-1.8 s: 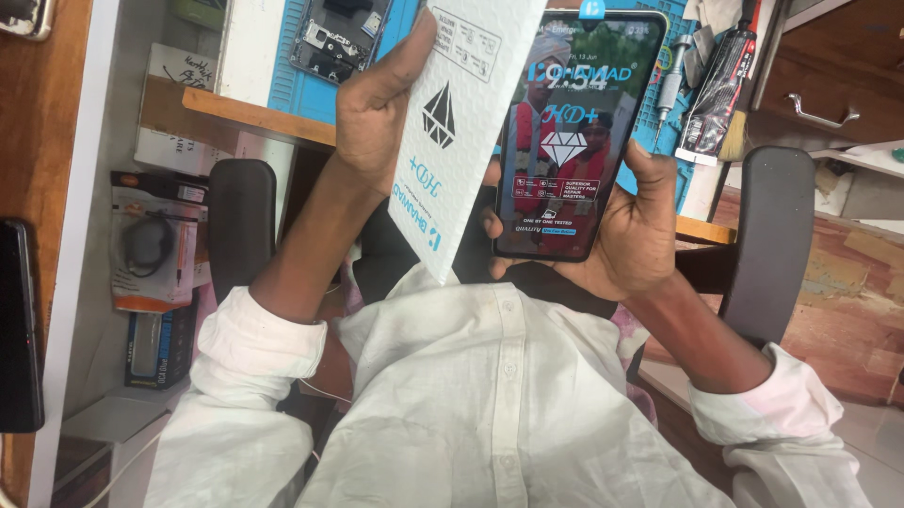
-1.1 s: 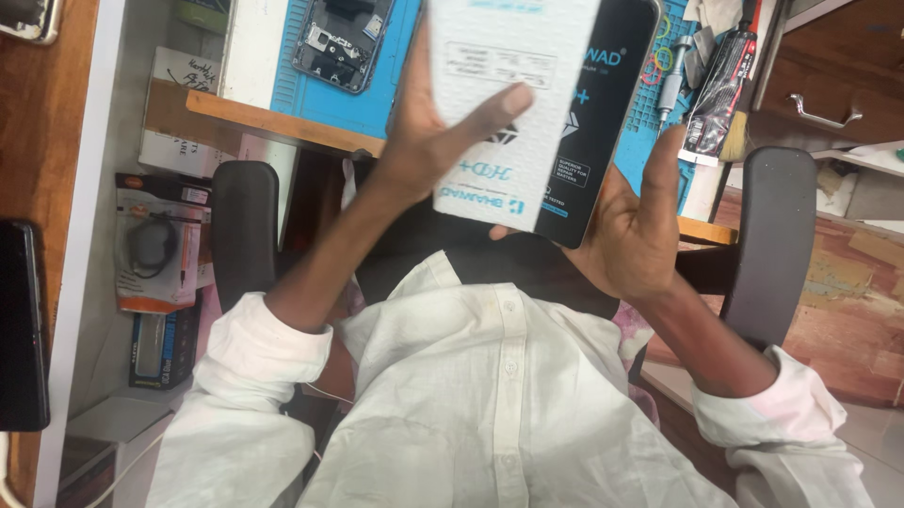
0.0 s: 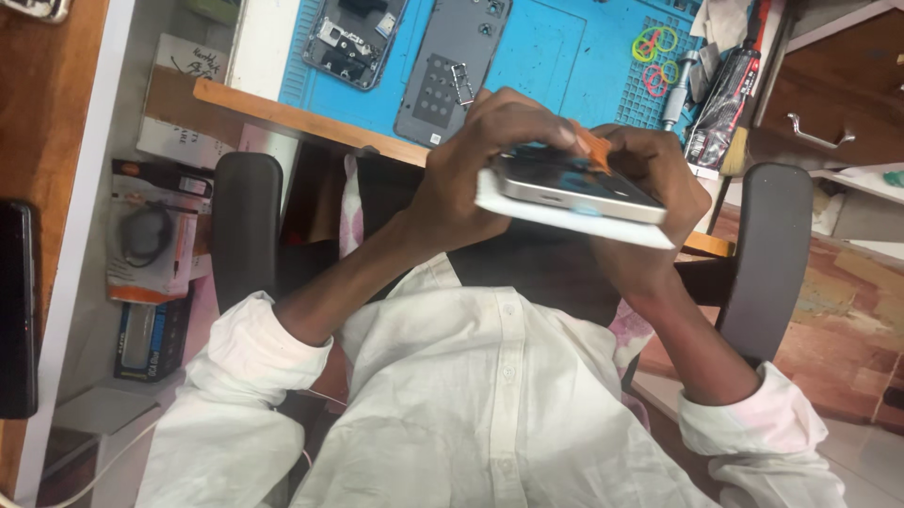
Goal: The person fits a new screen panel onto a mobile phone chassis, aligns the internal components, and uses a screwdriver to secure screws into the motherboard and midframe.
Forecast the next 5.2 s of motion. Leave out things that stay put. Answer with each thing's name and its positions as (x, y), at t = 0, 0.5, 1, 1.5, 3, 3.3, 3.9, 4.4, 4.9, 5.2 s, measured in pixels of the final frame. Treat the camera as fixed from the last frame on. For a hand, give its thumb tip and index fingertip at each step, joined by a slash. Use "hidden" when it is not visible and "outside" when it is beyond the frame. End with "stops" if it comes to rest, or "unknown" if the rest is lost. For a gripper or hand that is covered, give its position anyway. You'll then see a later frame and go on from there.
smartphone with exposed battery: (579, 183) (585, 179) (619, 187) (650, 148) (653, 108) (639, 99) (593, 48) (595, 59) (573, 79) (573, 79)
white screen protector sleeve: (572, 217) (553, 212) (634, 228) (675, 182) (669, 120) (640, 116) (602, 56) (516, 128) stops
silver precision screwdriver: (678, 96) (678, 96) (678, 96) (678, 96) (678, 96) (678, 96) (678, 96) (727, 51) (689, 73) (702, 49)
left hand: (556, 196)/(548, 144) (531, 160)/(562, 141) (554, 163)/(567, 138) (545, 143)/(503, 74) (554, 178)/(531, 194) (567, 173)/(582, 141) (549, 151)/(565, 77) (546, 147)/(549, 106) (428, 9)/outside (453, 77)/(465, 25)
right hand: (574, 161)/(612, 149) (589, 223)/(677, 167) (602, 189)/(641, 154) (679, 175)/(706, 152) (759, 103)/(645, 84) (633, 107)/(628, 51) (587, 60)/(606, 52) (688, 30)/(723, 34) (671, 87)/(704, 77) (686, 48)/(712, 25)

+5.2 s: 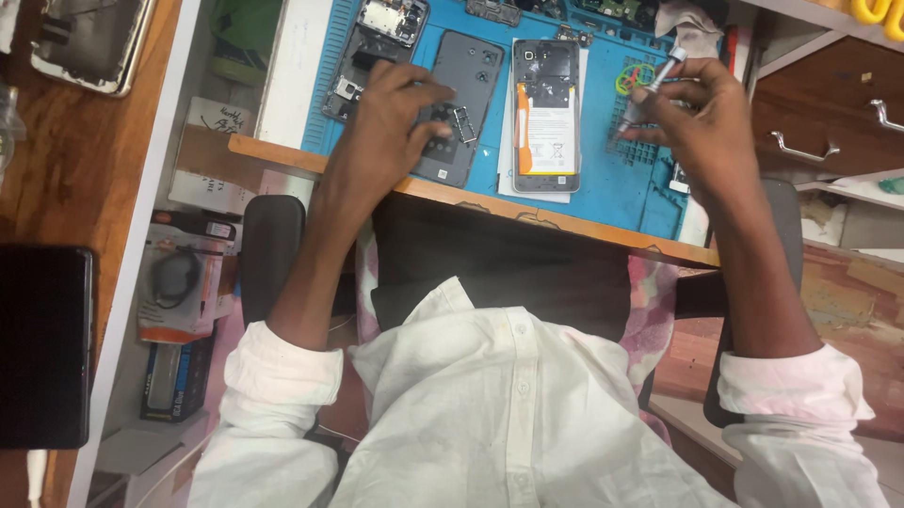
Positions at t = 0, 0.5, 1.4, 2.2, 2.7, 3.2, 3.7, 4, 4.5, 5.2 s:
silver precision screwdriver: (651, 90) (483, 83) (454, 79) (485, 60) (499, 49) (517, 44) (517, 45) (516, 45) (517, 44) (550, 37)
left hand: (447, 134)/(452, 92) (442, 165)/(439, 99) (442, 162)/(437, 94) (464, 117)/(453, 104) (459, 111)/(450, 96) (461, 106)/(456, 88) (464, 110)/(458, 91) (463, 109)/(459, 93) (464, 108)/(457, 94) (458, 101)/(452, 88)
right hand: (639, 91)/(659, 71) (486, 115)/(500, 35) (475, 105)/(495, 22) (501, 74)/(531, 9) (513, 69)/outside (523, 69)/outside (521, 73)/outside (523, 71)/outside (521, 74)/(580, 1) (548, 67)/outside

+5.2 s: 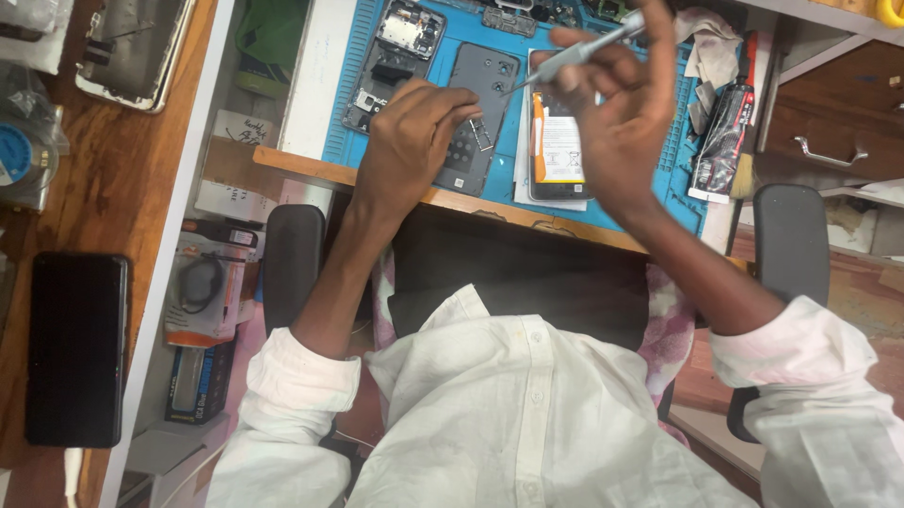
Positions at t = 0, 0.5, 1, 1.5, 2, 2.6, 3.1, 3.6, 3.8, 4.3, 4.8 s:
smartphone with exposed battery: (558, 127) (558, 127) (579, 123) (569, 124) (568, 125) (564, 126) (563, 126) (567, 125) (565, 125) (560, 126) (555, 125)
silver precision screwdriver: (576, 55) (630, 43) (630, 45) (634, 63) (631, 68) (632, 66) (635, 63) (634, 68) (635, 63) (634, 59) (604, 65)
left hand: (475, 112)/(469, 99) (491, 149)/(500, 136) (554, 214)/(573, 193) (534, 204)/(528, 193) stops
right hand: (564, 76)/outside (630, 46)/(651, 14) (627, 51)/(653, 3) (633, 61)/(686, 12) (632, 67)/(678, 21) (631, 69)/(678, 15) (634, 69)/(690, 15) (630, 70)/(682, 17) (629, 66)/(686, 19) (631, 67)/(699, 9) (619, 79)/(605, 29)

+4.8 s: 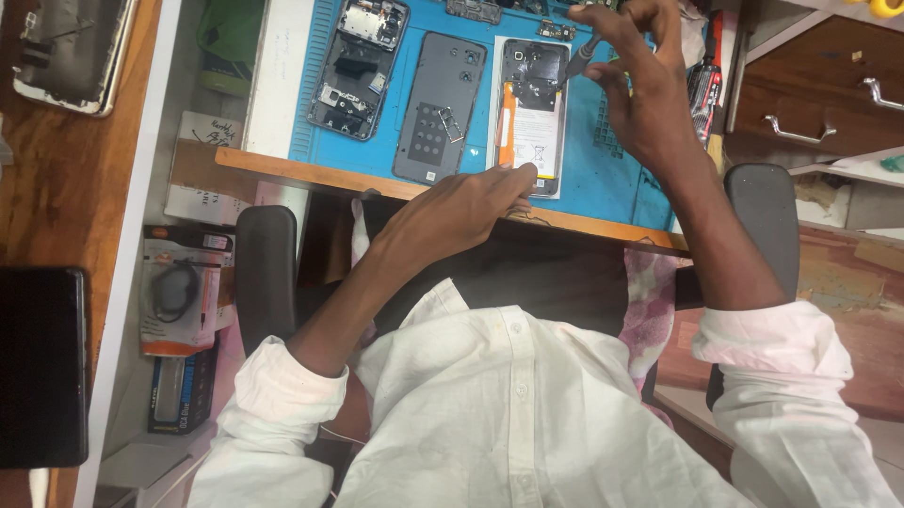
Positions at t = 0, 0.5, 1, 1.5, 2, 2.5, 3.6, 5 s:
silver precision screwdriver: (583, 56) (585, 45) (580, 57) (581, 50) (590, 50) (591, 73) (606, 36) (591, 41)
left hand: (512, 198)/(516, 184) (507, 194)/(515, 182) (512, 194)/(507, 188) (515, 195)/(508, 185) (510, 193)/(509, 182) (511, 196)/(510, 185) (495, 180)/(530, 147) (497, 180)/(524, 147)
right hand: (599, 70)/(583, 19) (598, 60)/outside (584, 57)/(580, 9) (567, 58)/(581, 8) (551, 88)/(550, 67) (591, 40)/(604, 56) (596, 41)/(617, 9) (590, 53)/outside

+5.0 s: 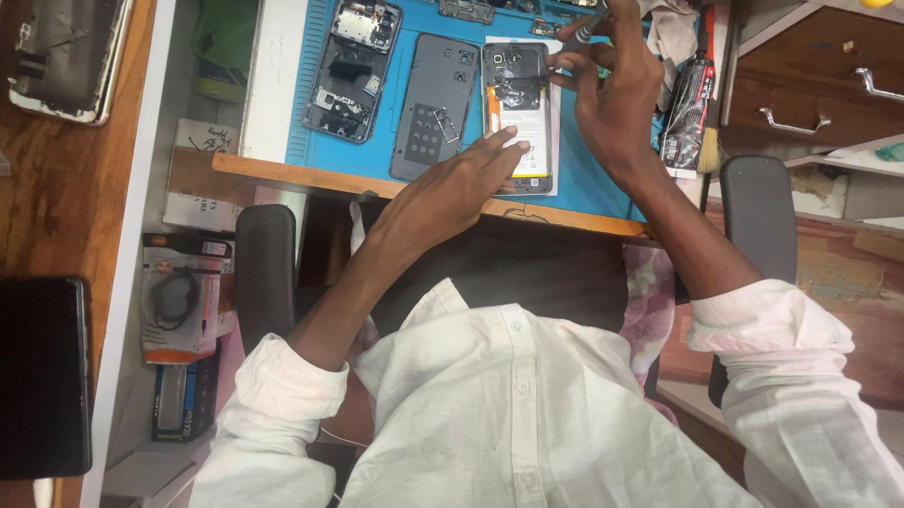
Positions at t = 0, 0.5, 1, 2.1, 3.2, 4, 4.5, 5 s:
silver precision screwdriver: (579, 37) (559, 48) (565, 45) (559, 51) (563, 49) (557, 80) (546, 90) (576, 65)
left hand: (491, 179)/(517, 144) (491, 179)/(517, 144) (492, 178)/(518, 143) (483, 181)/(520, 147) (472, 158)/(501, 116) (494, 144)/(490, 135) (488, 142)/(489, 128) (486, 139)/(483, 132)
right hand: (579, 49)/outside (565, 51)/(548, 17) (572, 39)/outside (560, 55)/(552, 11) (563, 59)/(565, 5) (546, 97)/(605, 16) (533, 104)/(595, 23) (574, 75)/(655, 6)

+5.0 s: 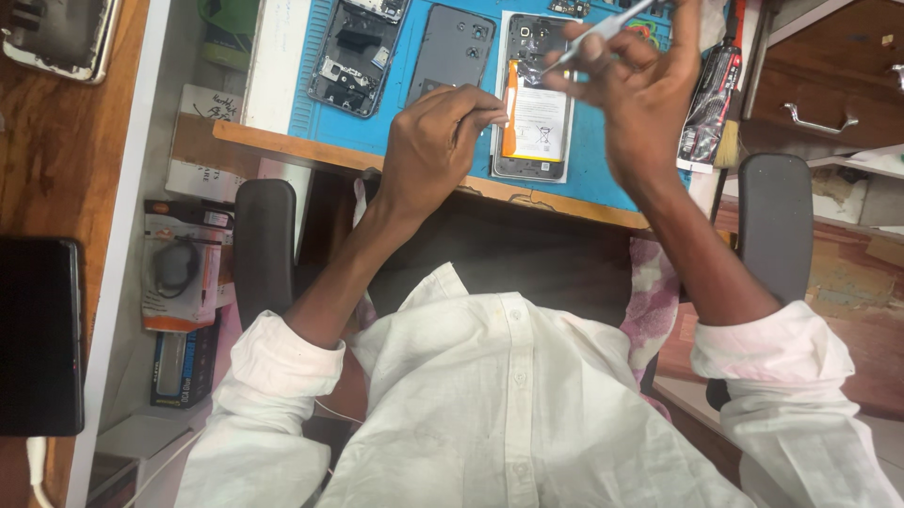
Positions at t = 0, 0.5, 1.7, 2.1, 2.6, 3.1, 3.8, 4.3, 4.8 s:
silver precision screwdriver: (599, 34) (610, 10) (598, 17) (608, 15) (612, 17) (594, 22) (622, 8) (613, 19) (612, 20)
left hand: (496, 111)/(493, 104) (486, 130)/(500, 116) (512, 117)/(523, 77) (534, 96)/(545, 60) (539, 97)/(547, 51) (539, 95)/(539, 62) (533, 99)/(538, 59) (535, 99)/(539, 58) (536, 99)/(544, 52)
right hand: (596, 45)/outside (606, 14)/outside (594, 23)/outside (590, 25)/outside (595, 22)/outside (582, 34)/outside (612, 19)/outside (601, 21)/outside (599, 25)/outside

